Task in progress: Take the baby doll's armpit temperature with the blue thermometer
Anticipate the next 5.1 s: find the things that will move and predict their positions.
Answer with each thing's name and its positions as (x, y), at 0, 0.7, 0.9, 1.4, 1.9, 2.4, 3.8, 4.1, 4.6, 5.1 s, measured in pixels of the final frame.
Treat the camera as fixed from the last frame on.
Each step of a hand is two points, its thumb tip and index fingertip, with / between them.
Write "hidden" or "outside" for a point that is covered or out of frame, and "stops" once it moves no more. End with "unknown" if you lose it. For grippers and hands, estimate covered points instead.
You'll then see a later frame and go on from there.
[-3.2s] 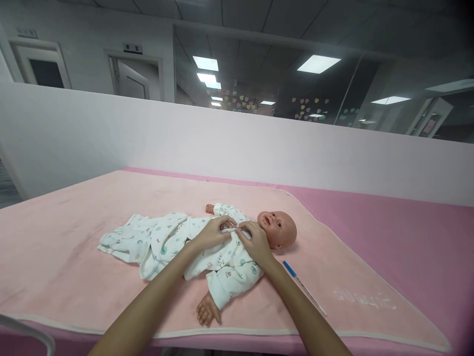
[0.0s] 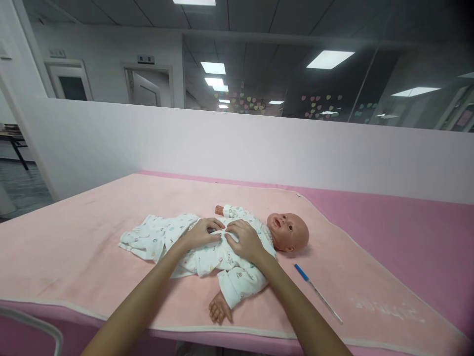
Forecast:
blue-tipped thermometer: (317, 292) (317, 292) (317, 292) (317, 292) (317, 292) (317, 292) (316, 285) (262, 206) (225, 215) (228, 217)
left hand: (219, 237)/(225, 236) (220, 236)/(222, 236) (220, 236)/(222, 236) (221, 238)/(226, 236) (220, 241)/(223, 239) (219, 241)/(223, 238) (221, 240)/(224, 236) (212, 215)/(218, 213) (209, 210)/(213, 208) (211, 217)/(211, 212)
right hand: (228, 235)/(226, 235) (229, 234)/(228, 233) (228, 234)/(229, 233) (229, 233)/(229, 234) (230, 233)/(229, 234) (230, 233)/(229, 234) (327, 273)/(329, 274) (285, 198)/(281, 199) (243, 211)/(242, 213) (244, 212)/(242, 215)

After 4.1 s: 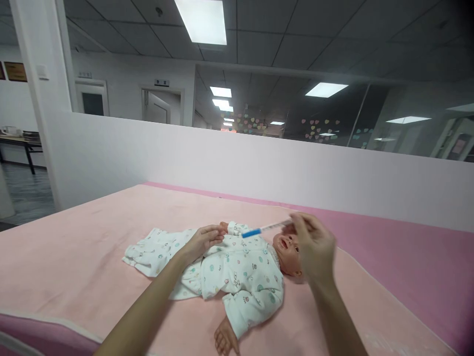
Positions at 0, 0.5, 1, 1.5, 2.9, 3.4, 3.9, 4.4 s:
blue-tipped thermometer: (270, 226) (231, 233) (234, 235) (235, 239) (255, 256) (262, 262) (323, 323) (319, 324)
left hand: (219, 232)/(224, 231) (215, 227)/(219, 225) (217, 234)/(217, 229) (221, 239)/(223, 236) (218, 230)/(225, 232) (219, 231)/(226, 233) (220, 233)/(227, 235) (233, 245)/(237, 247)
right hand: (294, 220)/(289, 221) (250, 230)/(248, 232) (251, 231)/(248, 234) (244, 230)/(241, 240) (279, 232)/(265, 257) (263, 261)/(252, 265) (311, 323)/(309, 304) (313, 331)/(304, 307)

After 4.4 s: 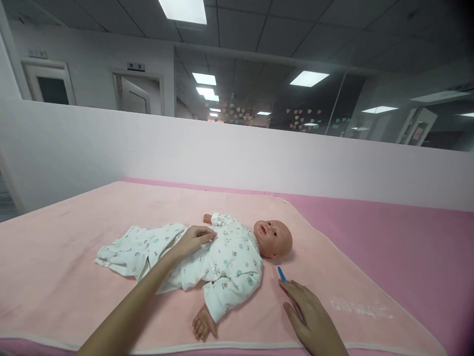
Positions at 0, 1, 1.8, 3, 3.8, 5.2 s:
left hand: (214, 234)/(217, 237) (245, 242)/(251, 241) (240, 238)/(248, 232) (245, 238)/(248, 235) (241, 239)/(248, 227) (241, 237)/(243, 225)
right hand: (288, 304)/(281, 284) (294, 299)/(288, 291) (241, 232)/(236, 234) (246, 232)/(240, 232) (250, 242)/(240, 232) (247, 240)/(237, 232)

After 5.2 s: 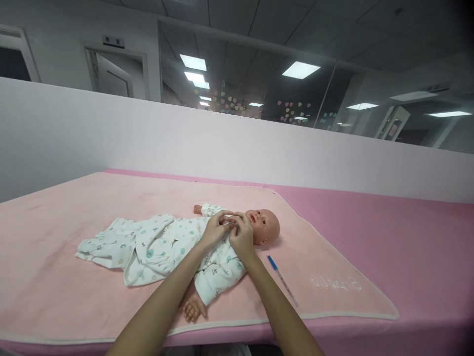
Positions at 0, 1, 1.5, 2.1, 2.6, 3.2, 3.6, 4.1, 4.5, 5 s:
left hand: (231, 226)/(234, 214) (231, 228)/(235, 218) (233, 227)/(237, 220) (217, 228)/(219, 228) (215, 234)/(218, 232) (214, 230)/(217, 228) (217, 232)/(219, 231) (221, 230)/(219, 230) stops
right hand: (237, 228)/(228, 220) (240, 228)/(231, 220) (241, 228)/(231, 223) (226, 226)/(224, 228) (226, 226)/(224, 229) (224, 229)/(221, 228) (225, 230)/(221, 230) stops

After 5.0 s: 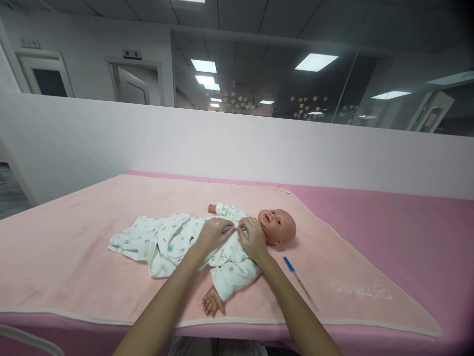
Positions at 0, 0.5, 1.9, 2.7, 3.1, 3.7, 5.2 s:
left hand: (235, 228)/(235, 228) (224, 235)/(224, 236) (216, 232)/(218, 231) (215, 229)/(217, 229) (213, 227)/(207, 235) (215, 227)/(205, 237) unknown
right hand: (241, 228)/(239, 230) (242, 227)/(240, 229) (243, 227)/(241, 230) (244, 226)/(241, 229) (244, 226)/(241, 228) (244, 226)/(241, 228) (241, 224)/(241, 217)

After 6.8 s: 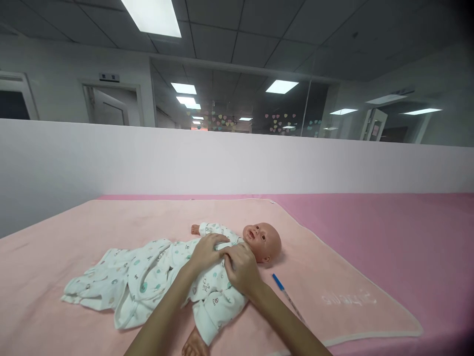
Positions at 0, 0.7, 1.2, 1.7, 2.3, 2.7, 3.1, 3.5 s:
blue-tipped thermometer: (290, 299) (289, 299) (227, 236) hidden hidden hidden hidden hidden
left hand: (226, 247)/(230, 242) (209, 224)/(211, 230) (208, 225)/(212, 229) (207, 223)/(210, 208) (213, 232)/(214, 231) (209, 237)/(208, 232) (206, 239)/(208, 231) (206, 240)/(208, 232)
right hand: (229, 254)/(224, 257) (302, 314)/(300, 315) (230, 236)/(229, 243) (230, 238)/(226, 244) (228, 236)/(227, 240) (229, 238)/(222, 229) (228, 263)/(223, 258) (277, 215)/(264, 219)

